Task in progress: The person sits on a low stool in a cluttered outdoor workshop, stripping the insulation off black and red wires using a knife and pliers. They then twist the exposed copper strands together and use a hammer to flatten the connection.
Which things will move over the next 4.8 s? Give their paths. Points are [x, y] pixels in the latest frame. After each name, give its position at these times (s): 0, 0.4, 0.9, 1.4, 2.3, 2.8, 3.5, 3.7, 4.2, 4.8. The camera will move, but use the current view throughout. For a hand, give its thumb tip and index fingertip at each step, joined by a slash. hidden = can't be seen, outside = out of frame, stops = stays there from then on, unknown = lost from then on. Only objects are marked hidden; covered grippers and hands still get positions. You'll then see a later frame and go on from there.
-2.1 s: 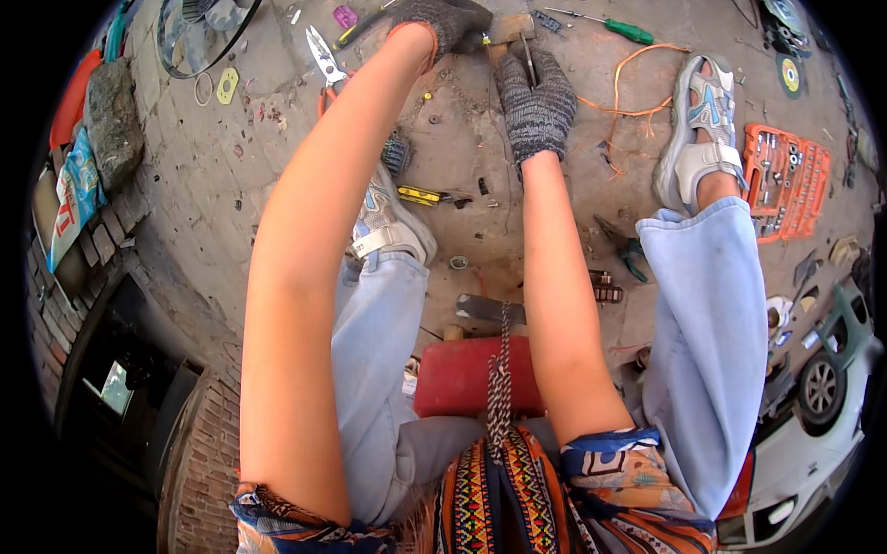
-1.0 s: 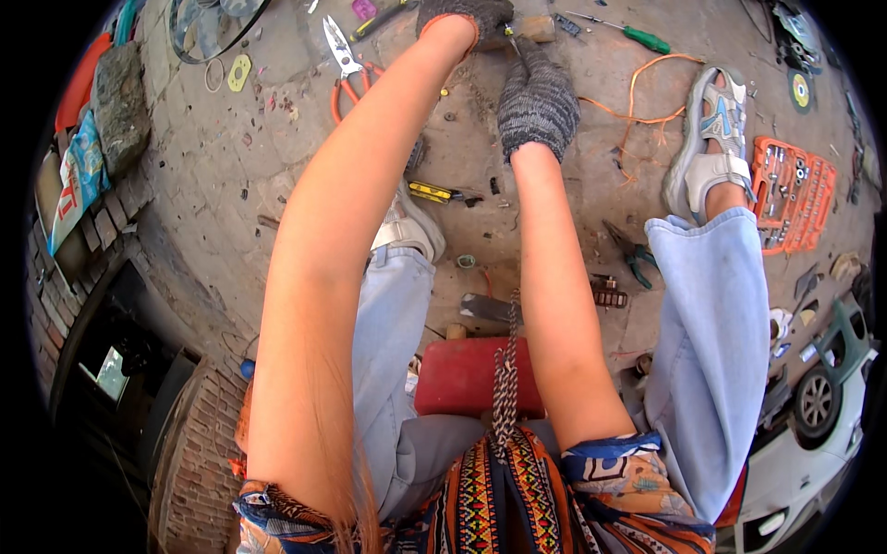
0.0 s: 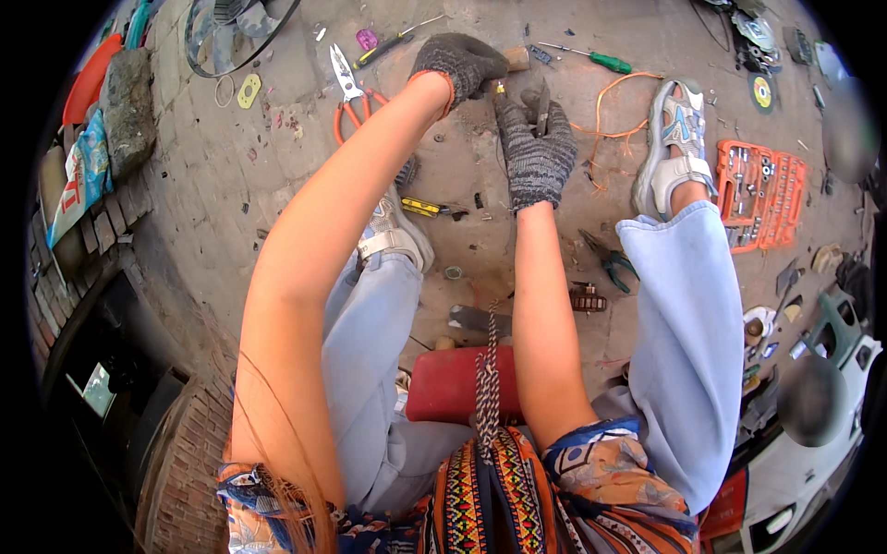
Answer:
small metal knife: [543, 105] [603, 249] outside outside outside outside outside [601, 322] [537, 97] [529, 69]
thin black wire with copper core: [499, 94] [507, 231] outside outside outside outside outside [488, 316] [493, 90] [497, 54]
left hand: [501, 68]/[499, 65] [532, 211]/[539, 170] outside outside outside outside outside [480, 269]/[536, 193] [491, 52]/[498, 32] [487, 44]/[489, 39]
right hand: [508, 107]/[522, 103] [510, 262]/[522, 224] outside outside [533, 549]/[526, 539] outside outside [496, 329]/[499, 285] [504, 98]/[507, 100] [502, 74]/[513, 80]

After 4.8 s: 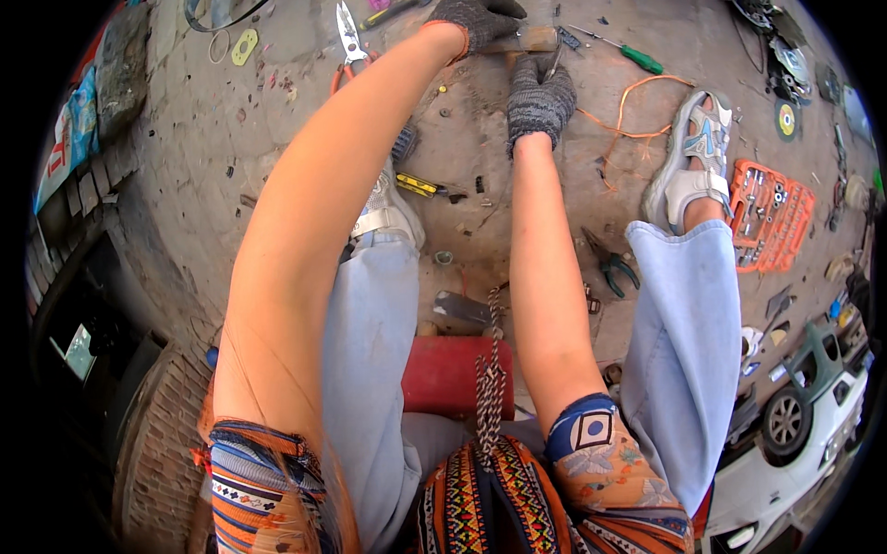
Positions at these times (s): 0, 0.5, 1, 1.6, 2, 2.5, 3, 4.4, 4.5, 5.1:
small metal knife: [556, 58] [548, 46] [531, 47] stops
left hand: [515, 26]/[518, 21] [520, 25]/[521, 21] [514, 16]/[507, 15] [509, 18]/[506, 14] [509, 18]/[506, 14] [513, 17]/[506, 14] [509, 32]/[505, 21] [509, 18]/[503, 16] [514, 14]/[505, 13] [516, 8]/[507, 10]
right hand: [526, 59]/[537, 68] [540, 58]/[551, 49] [532, 61]/[543, 52] [531, 60]/[541, 53] stops

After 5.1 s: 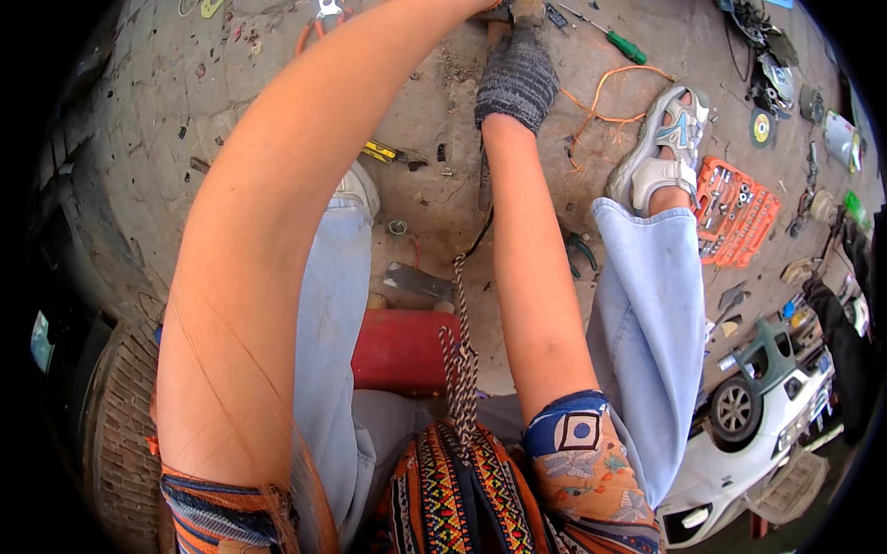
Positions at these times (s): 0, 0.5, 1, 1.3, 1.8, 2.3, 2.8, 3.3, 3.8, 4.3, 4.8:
small metal knife: [510, 17] [520, 25] [512, 20] [514, 21] [513, 18] [516, 21] [519, 23] [520, 22] [520, 22] [515, 38] [517, 25]

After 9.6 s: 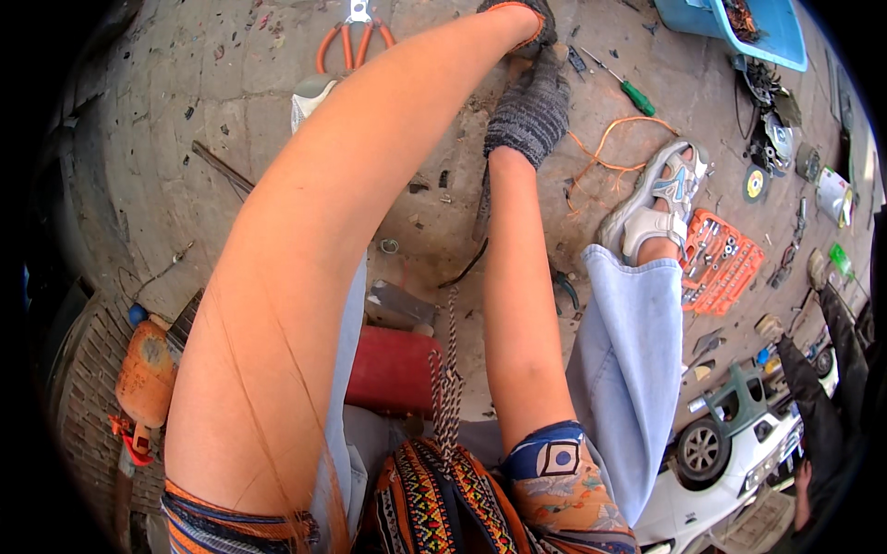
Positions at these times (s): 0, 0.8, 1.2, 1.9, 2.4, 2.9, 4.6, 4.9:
small metal knife: [536, 58] [535, 59] [538, 57] [538, 56] [539, 58] [539, 59] [539, 428] [539, 428]
left hand: [543, 37]/[533, 25] [544, 30]/[533, 20] [540, 28]/[531, 19] [540, 24]/[532, 17] [539, 23]/[530, 16] [540, 19]/[532, 15] outside outside
right hand: [530, 70]/[546, 55] [528, 80]/[542, 64] [528, 79]/[546, 57] [530, 76]/[544, 58] [528, 79]/[547, 57] [527, 75]/[542, 64] outside outside

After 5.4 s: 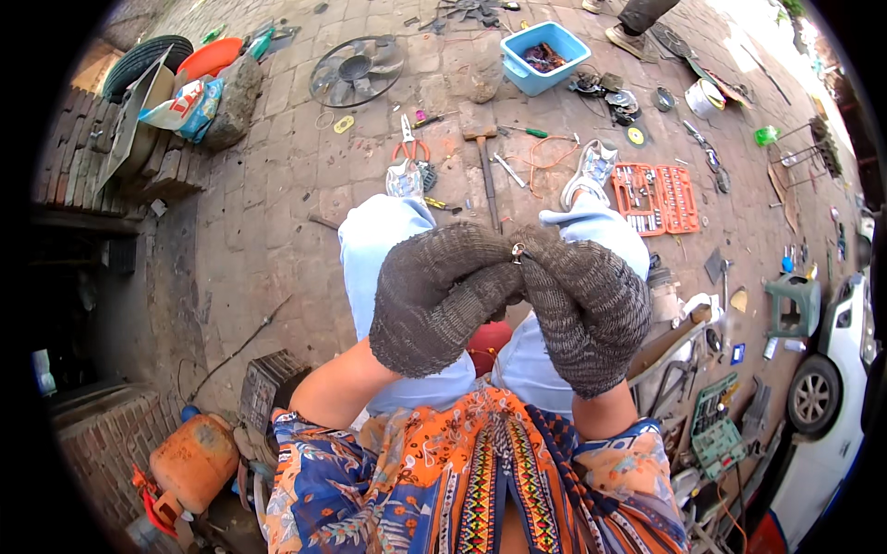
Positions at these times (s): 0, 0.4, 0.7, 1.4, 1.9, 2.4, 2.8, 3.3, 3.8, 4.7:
thin black wire with copper core: [518, 252] [537, 262] [554, 270] [530, 244] [533, 236] [534, 236] [532, 206] [515, 217] [501, 181] [373, 175]
left hand: [509, 284]/[512, 257] [509, 278]/[527, 244] [530, 287]/[547, 250] [526, 273]/[529, 242] [507, 263]/[522, 229] [517, 257]/[524, 234] [498, 215]/[504, 223] [484, 180]/[502, 164] [495, 147]/[524, 144] [274, 46]/[270, 46]
right hand: [520, 285]/[528, 246] [527, 284]/[549, 248] [544, 292]/[566, 264] [552, 249]/[550, 231] [548, 244]/[545, 226] [549, 232]/[545, 225] [583, 193]/[568, 198] [538, 174]/[525, 181] [526, 176]/[529, 171] [571, 370]/[566, 368]

